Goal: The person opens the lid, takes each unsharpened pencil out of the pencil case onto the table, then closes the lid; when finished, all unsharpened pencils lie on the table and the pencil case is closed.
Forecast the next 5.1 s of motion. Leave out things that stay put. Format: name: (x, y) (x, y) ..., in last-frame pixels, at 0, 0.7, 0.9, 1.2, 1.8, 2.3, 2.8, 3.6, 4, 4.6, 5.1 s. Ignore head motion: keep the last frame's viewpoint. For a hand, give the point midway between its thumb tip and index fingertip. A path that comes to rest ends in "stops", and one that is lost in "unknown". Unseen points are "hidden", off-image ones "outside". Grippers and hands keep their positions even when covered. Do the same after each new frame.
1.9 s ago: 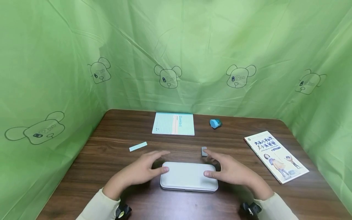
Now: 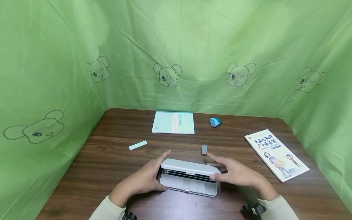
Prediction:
white pencil case: (189, 176) (190, 168) (191, 167) (190, 167) (190, 167) (182, 164) (183, 163) stops
black pencil: hidden (185, 173) (185, 173) (185, 173) (185, 173) (185, 173) (185, 173) (185, 173) (181, 172) (183, 172) (207, 160)
left hand: (167, 170) (165, 167) (166, 168) (166, 169) (167, 171) (160, 169) stops
right hand: (208, 165) (216, 142) (215, 142) (214, 142) (213, 140) (214, 141) (197, 169) (196, 169) (196, 170) (198, 168) (222, 160)

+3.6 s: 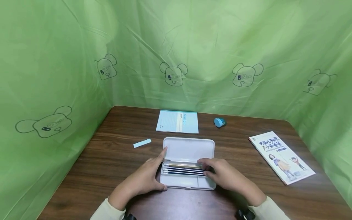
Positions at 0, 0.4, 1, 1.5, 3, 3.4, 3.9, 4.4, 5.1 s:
black pencil: (188, 171) (188, 171) (190, 171) (213, 160) (244, 167) stops
right hand: (200, 169) (200, 169) (202, 168) (226, 160) (256, 171) (256, 169) (220, 164) (201, 171) (199, 172)

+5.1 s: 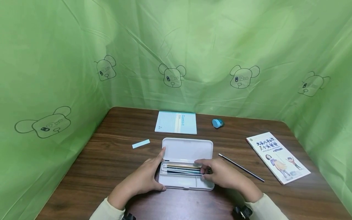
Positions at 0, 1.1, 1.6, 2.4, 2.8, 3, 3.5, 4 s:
dark blue pencil: (187, 173) (234, 157) (245, 159) (243, 164) stops
right hand: (198, 172) (247, 158) (258, 162) (254, 167) (253, 166) (247, 164) (209, 165) (199, 173)

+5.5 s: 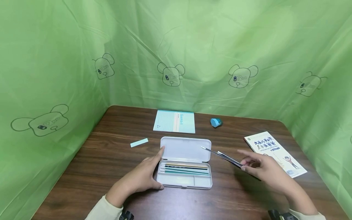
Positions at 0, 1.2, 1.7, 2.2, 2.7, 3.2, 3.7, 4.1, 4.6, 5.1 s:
dark gray pencil: (224, 158) (236, 171) stops
teal green pencil: (185, 172) (185, 172) (185, 172) (185, 172) (185, 172) (185, 172) (185, 172) (185, 171) (189, 170) (228, 161)
right hand: (239, 161) (251, 176) (251, 176) (244, 172) (210, 169) (198, 171) (196, 172) (198, 170) (203, 166) (245, 163)

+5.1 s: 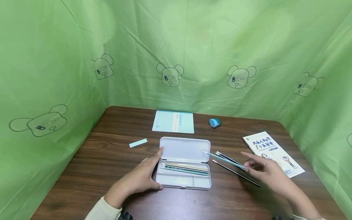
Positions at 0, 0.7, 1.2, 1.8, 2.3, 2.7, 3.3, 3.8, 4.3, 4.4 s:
teal green pencil: (227, 161) (237, 166) (237, 169) stops
black and white patterned pencil: (184, 169) (184, 169) (184, 169) (184, 169) (184, 169) (184, 169) (184, 169) (184, 171) (186, 170) (191, 169)
right hand: (244, 163) (255, 170) (253, 172) (252, 173) (252, 173) (230, 164) (195, 171) (194, 171) (198, 168) (202, 166)

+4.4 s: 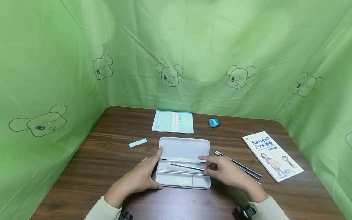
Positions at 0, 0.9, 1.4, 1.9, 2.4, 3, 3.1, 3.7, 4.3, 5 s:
black and white patterned pencil: (191, 168) (238, 162) (237, 167) stops
pale teal pencil: (183, 173) (183, 173) (183, 173) (183, 173) (183, 173) (183, 173) (183, 173) (183, 173) (183, 172) (200, 166)
right hand: (201, 166) (250, 165) (248, 168) (247, 170) (237, 165) (200, 168) (196, 170) (195, 172) (195, 170) (213, 165)

